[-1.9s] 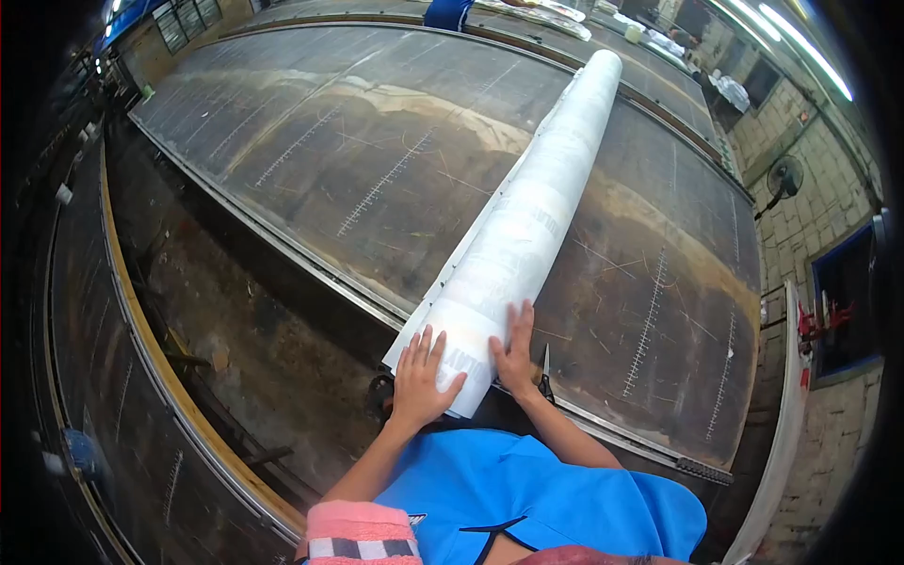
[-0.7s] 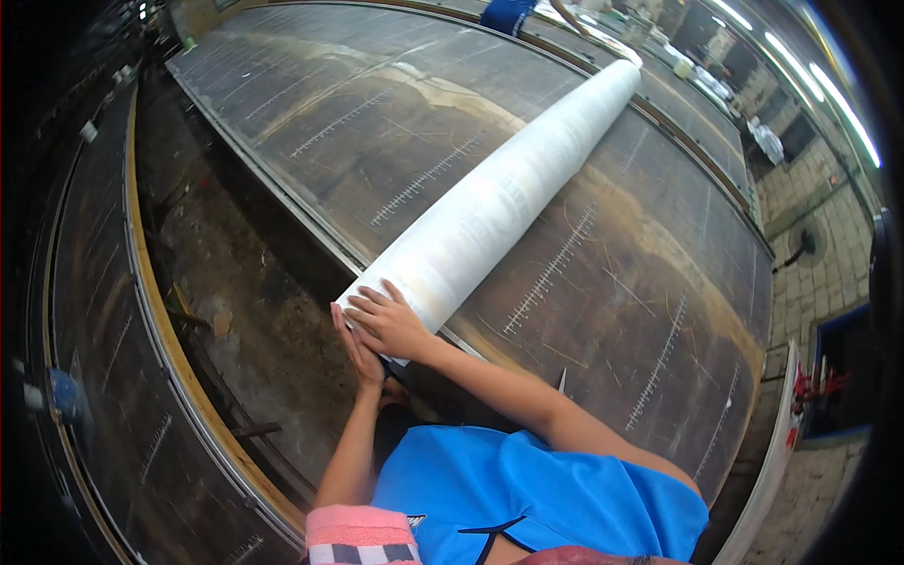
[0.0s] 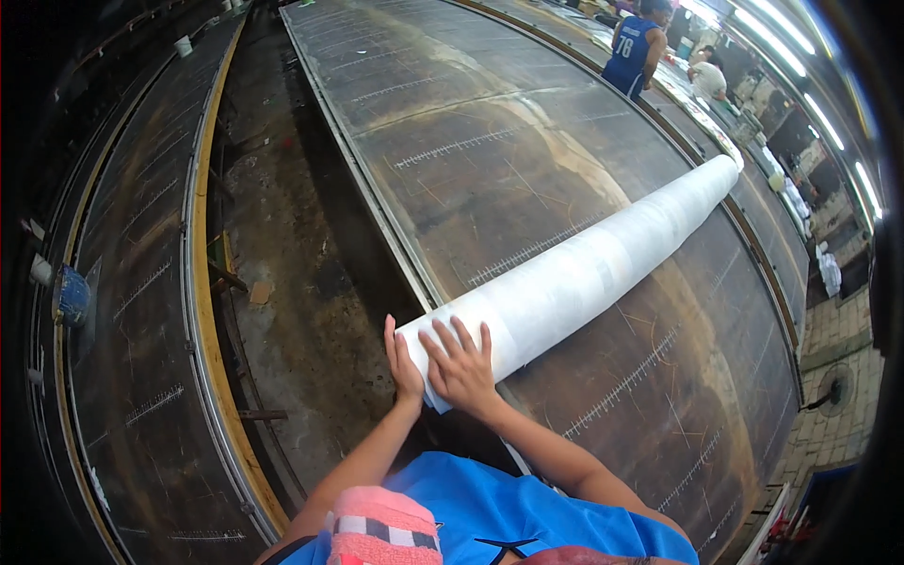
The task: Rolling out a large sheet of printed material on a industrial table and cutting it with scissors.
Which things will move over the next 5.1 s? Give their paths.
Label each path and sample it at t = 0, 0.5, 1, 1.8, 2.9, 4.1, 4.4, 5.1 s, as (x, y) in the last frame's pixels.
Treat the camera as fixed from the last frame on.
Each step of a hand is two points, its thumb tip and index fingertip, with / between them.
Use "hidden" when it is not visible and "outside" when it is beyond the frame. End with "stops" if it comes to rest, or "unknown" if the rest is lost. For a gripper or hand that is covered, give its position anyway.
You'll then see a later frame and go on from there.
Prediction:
large roll of white printed sheet: (586, 271) (507, 201) (491, 161) (465, 113) (431, 83) (387, 53) (369, 38) (364, 38)
left hand: (399, 336)/(392, 316) (365, 272)/(356, 258) (360, 228)/(354, 211) (329, 170)/(329, 158) (307, 118)/(310, 117) (292, 91)/(296, 92) (291, 85)/(289, 79) (294, 76)/(298, 78)
right hand: (436, 363)/(427, 336) (371, 236)/(376, 237) (385, 242)/(378, 217) (344, 154)/(344, 149) (306, 94)/(309, 94) (302, 52)/(303, 53) (305, 80)/(303, 74) (295, 48)/(297, 49)

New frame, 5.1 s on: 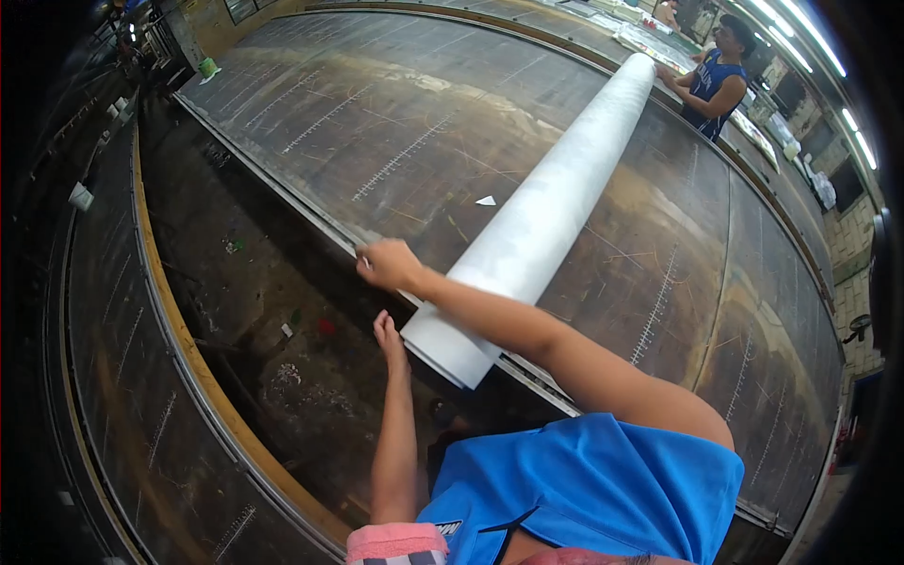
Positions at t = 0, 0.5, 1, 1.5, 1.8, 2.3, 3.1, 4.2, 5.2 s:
large roll of white printed sheet: (551, 209) (450, 169) (401, 128) (342, 94) (328, 87) (304, 80) (305, 90) (338, 94) (373, 122)
left hand: (386, 316)/(387, 309) (345, 263)/(337, 249) (279, 237)/(278, 236) (280, 184)/(267, 169) (246, 155)/(245, 158) (235, 144)/(239, 140) (254, 146)/(264, 153) (247, 170)/(258, 165) (366, 235)/(365, 197)
right hand: (362, 264)/(367, 261) (411, 264)/(397, 245) (284, 162)/(284, 162) (290, 178)/(289, 157) (261, 149)/(261, 137) (246, 138)/(246, 130) (246, 137)/(246, 131) (269, 179)/(280, 180) (303, 275)/(313, 250)

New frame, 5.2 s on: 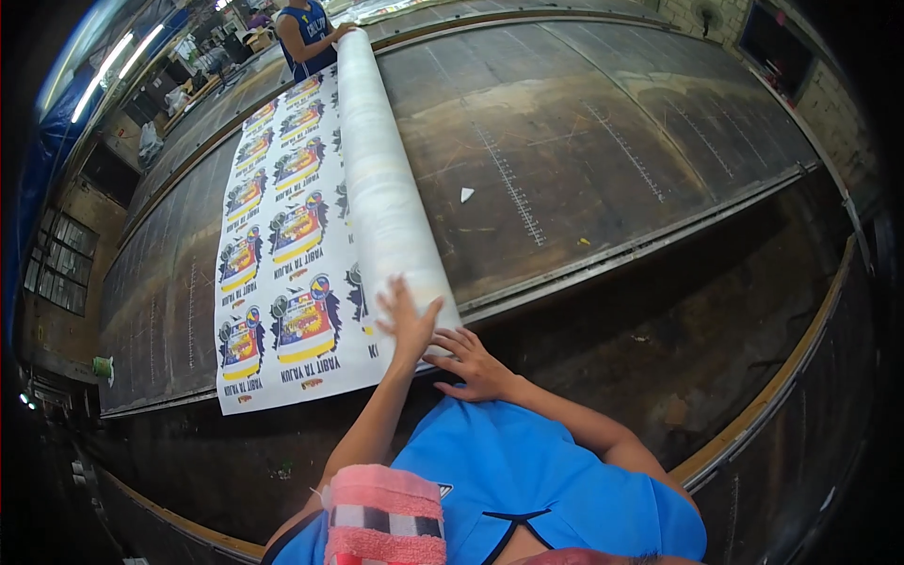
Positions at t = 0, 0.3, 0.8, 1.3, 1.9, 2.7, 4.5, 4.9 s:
large roll of white printed sheet: (346, 212) (382, 203) (443, 187) (526, 162) (592, 138) (712, 123) (781, 121) (798, 123)
left hand: (439, 304)/(397, 281) (461, 316)/(457, 274) (556, 292)/(559, 258) (724, 241)/(730, 224) (720, 220)/(720, 207) (757, 199)/(761, 183) (813, 167)/(813, 163) (817, 169)/(817, 165)
right hand: (444, 384)/(433, 356) (481, 359)/(484, 318) (563, 322)/(582, 301) (650, 272)/(679, 264) (718, 261)/(711, 256) (768, 187)/(770, 186) (806, 171)/(803, 170) (804, 168)/(804, 165)

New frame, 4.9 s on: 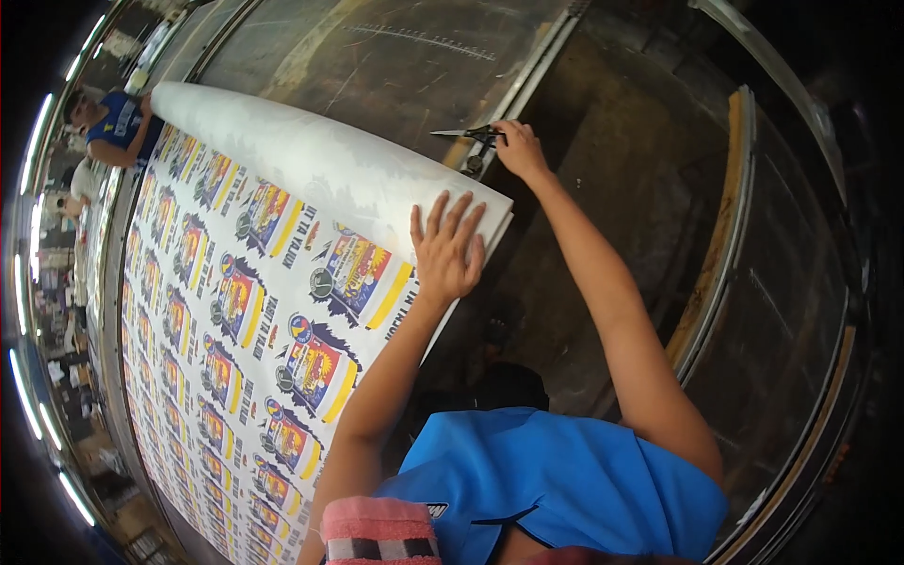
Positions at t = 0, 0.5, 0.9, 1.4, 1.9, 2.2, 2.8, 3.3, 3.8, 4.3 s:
large roll of white printed sheet: (261, 282) (221, 331) (231, 330) stops
black-handled scissors: (475, 134) (478, 139) (568, 177) (321, 370) (290, 452) (277, 466) (278, 525) (289, 553) (285, 564) outside
left hand: (478, 235)/(482, 203) (490, 237)/(487, 202) (365, 343)/(346, 324) (310, 479)/(300, 480) (408, 544)/(400, 547) outside outside outside outside outside
right hand: (499, 140)/(496, 126) (498, 137)/(492, 123) (575, 172)/(576, 148) (316, 349)/(307, 331) (300, 440)/(280, 435) (284, 456)/(268, 454) (281, 519)/(270, 518) (291, 546)/(281, 547) (287, 558)/(278, 559) outside

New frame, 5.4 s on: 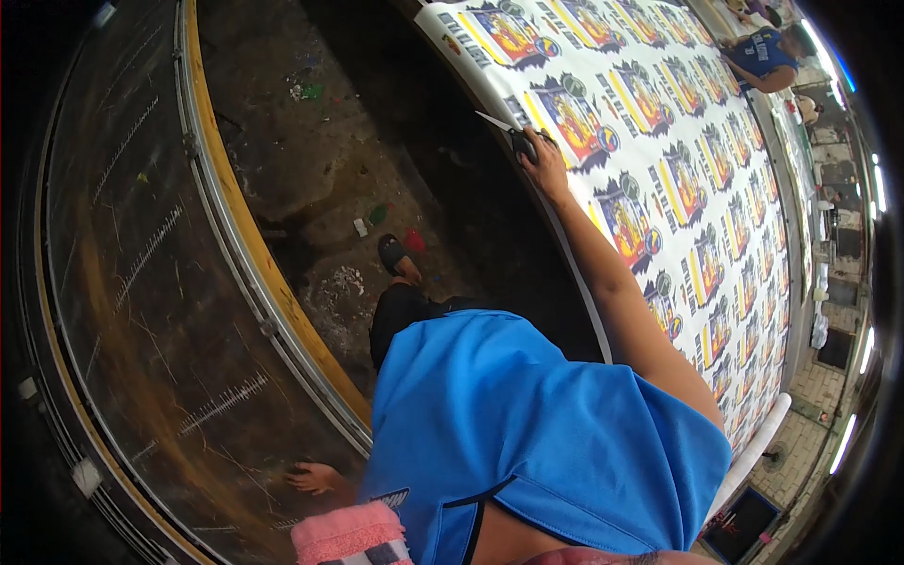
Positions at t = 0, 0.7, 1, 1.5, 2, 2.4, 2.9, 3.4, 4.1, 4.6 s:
large roll of white printed sheet: (678, 198) (678, 198) (678, 198) (678, 198) (678, 198) (636, 142) (628, 132) (664, 139) (699, 161) (699, 161)
black-handled scissors: (513, 136) (448, 47) (443, 42) (526, 86) (488, 123) (449, 102) (476, 97) (573, 73) (644, 65) (624, 95)
printed sheet strip: hidden hidden hidden hidden hidden hidden hidden (535, 50) (582, 34) (576, 39)
left hand: (290, 464)/(281, 477) (185, 279)/(161, 277) (301, 125)/(293, 106) (422, 85)/(425, 93) (457, 79)/(461, 91) (474, 79)/(465, 85) (475, 72)/(467, 80) (460, 64)/(452, 72) (445, 68)/(439, 73) (437, 82)/(434, 91)
right hand: (523, 153)/(528, 127) (460, 64)/(462, 39) (457, 64)/(458, 41) (522, 102)/(532, 92) (493, 124)/(476, 124) (450, 96)/(439, 104) (471, 84)/(489, 95) (571, 65)/(579, 72) (645, 56)/(649, 63) (623, 89)/(631, 93)

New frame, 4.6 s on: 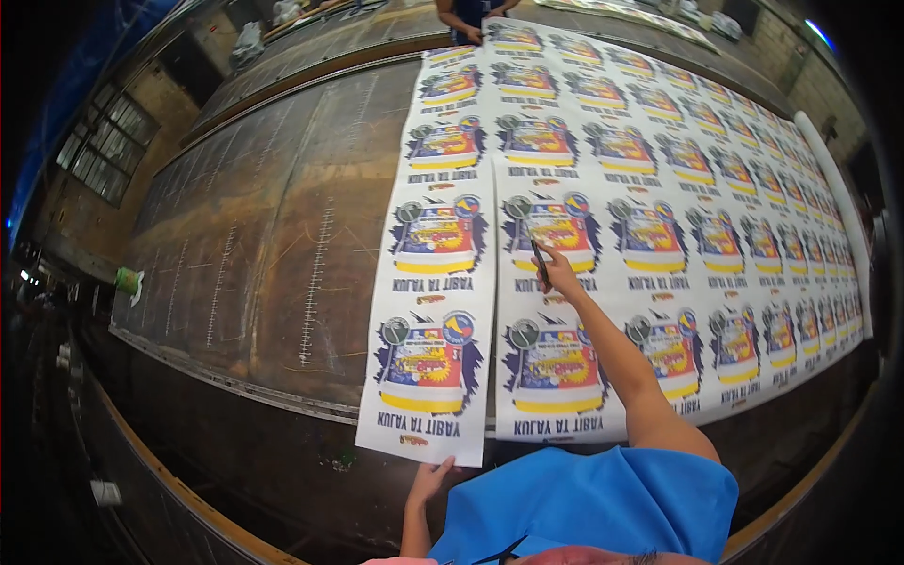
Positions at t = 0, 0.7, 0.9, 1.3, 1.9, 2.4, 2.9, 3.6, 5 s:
large roll of white printed sheet: (643, 212) (706, 299) (703, 307) (699, 317) (732, 292) (706, 270) (706, 270) (706, 270) (778, 291)
black-handled scissors: (538, 258) (619, 477) (623, 475) (619, 462) (615, 297) (592, 178) (617, 201) (726, 402) (699, 287)
printed sheet strip: (438, 240) (419, 256) stops
printed sheet strip: hidden hidden hidden hidden (560, 297) (567, 257) (559, 267) (542, 264) (542, 264)
left hand: (451, 459)/(455, 458) (551, 430)/(550, 418) (566, 428)/(563, 421) (564, 436)/(562, 431) (554, 460)/(546, 457) (549, 474)/(545, 474) (544, 469)/(541, 471) (595, 441)/(594, 432) (676, 441)/(671, 445)
right hand: (533, 260)/(536, 242) (622, 484)/(610, 475) (623, 483)/(611, 476) (615, 470)/(618, 445) (613, 299)/(613, 284) (588, 173)/(588, 168) (613, 199)/(612, 186) (725, 411)/(723, 392) (698, 286)/(693, 274)

